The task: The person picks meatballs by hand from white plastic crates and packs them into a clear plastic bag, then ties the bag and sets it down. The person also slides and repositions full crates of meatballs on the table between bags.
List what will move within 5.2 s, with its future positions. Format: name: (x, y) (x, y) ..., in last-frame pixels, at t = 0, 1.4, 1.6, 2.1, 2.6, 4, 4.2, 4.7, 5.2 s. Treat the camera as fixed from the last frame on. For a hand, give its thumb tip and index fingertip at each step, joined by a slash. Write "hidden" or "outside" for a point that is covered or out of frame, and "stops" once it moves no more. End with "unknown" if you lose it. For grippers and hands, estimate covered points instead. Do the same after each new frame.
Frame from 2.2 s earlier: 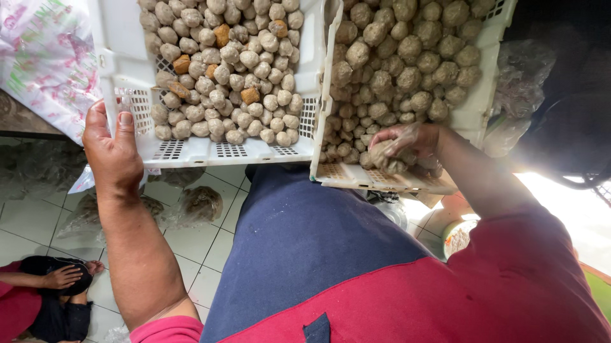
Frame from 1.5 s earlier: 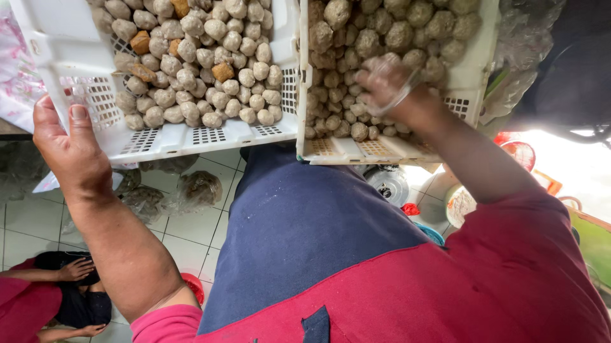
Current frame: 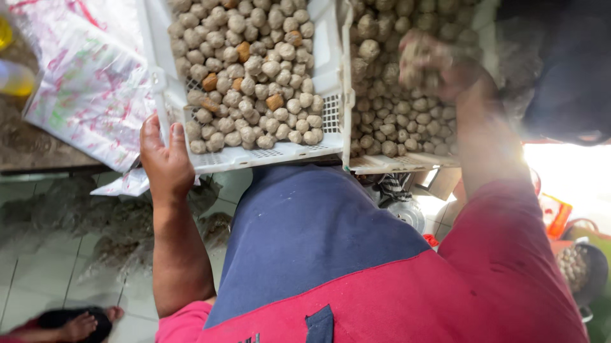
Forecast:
clear plastic bag with red print: hidden (269, 92) (279, 104) (257, 118) (271, 114) (302, 143) (301, 130) (291, 139) (286, 131)
left hand: (175, 123)/(163, 111) (284, 108)/(289, 95) (297, 115)/(291, 88) (249, 132)/(251, 115) (252, 125)/(252, 132) (256, 149)/(254, 95) (252, 116)/(257, 101) (260, 115)/(263, 116) (248, 109)/(253, 110)
right hand: (412, 62)/(401, 49) (417, 103)/(419, 92) (340, 128)/(345, 111) (287, 136)/(300, 135) (301, 144)/(310, 144) (340, 117)/(340, 119) (331, 100)/(329, 99) (292, 146)/(302, 129) (401, 134)/(395, 131)

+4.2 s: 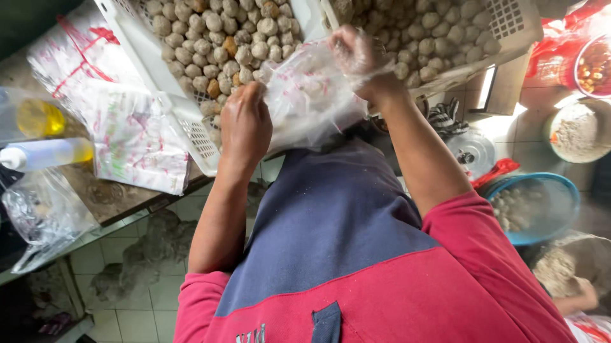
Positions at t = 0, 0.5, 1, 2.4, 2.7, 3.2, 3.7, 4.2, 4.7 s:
clear plastic bag with red print: (310, 93) (304, 106) (297, 101) (274, 100) (275, 100) (268, 100) (268, 99) (263, 86) (272, 88)
left hand: (259, 99)/(257, 83) (265, 94)/(269, 95) (254, 94)/(259, 94) (229, 116)/(244, 99) (231, 113)/(244, 96) (237, 106)/(249, 89) (249, 111)/(260, 96) (272, 100)/(269, 87) (267, 108)/(271, 96)
right hand: (328, 49)/(327, 50) (308, 113)/(311, 92) (425, 55)/(416, 55) (441, 48)/(437, 33) (424, 58)/(422, 54) (277, 93)/(262, 82) (413, 65)/(394, 53) (406, 67)/(391, 58) (414, 60)/(404, 51)

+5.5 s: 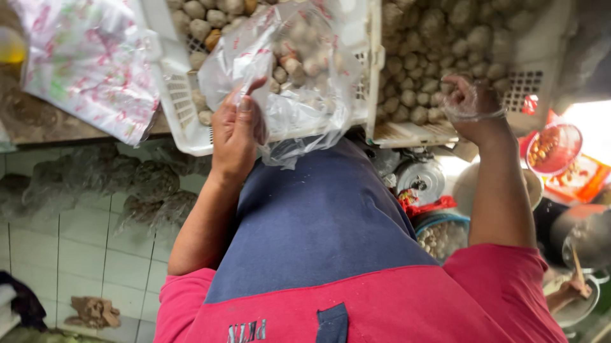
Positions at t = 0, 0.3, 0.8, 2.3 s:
clear plastic bag with red print: (284, 81) (285, 83) (273, 85) (280, 87)
left hand: (247, 97)/(264, 79) (233, 94)/(250, 73) (233, 85)/(254, 64) (231, 90)/(255, 67)
right hand: (440, 98)/(446, 81) (405, 105)/(411, 98) (309, 74)/(295, 50) (354, 89)/(343, 71)

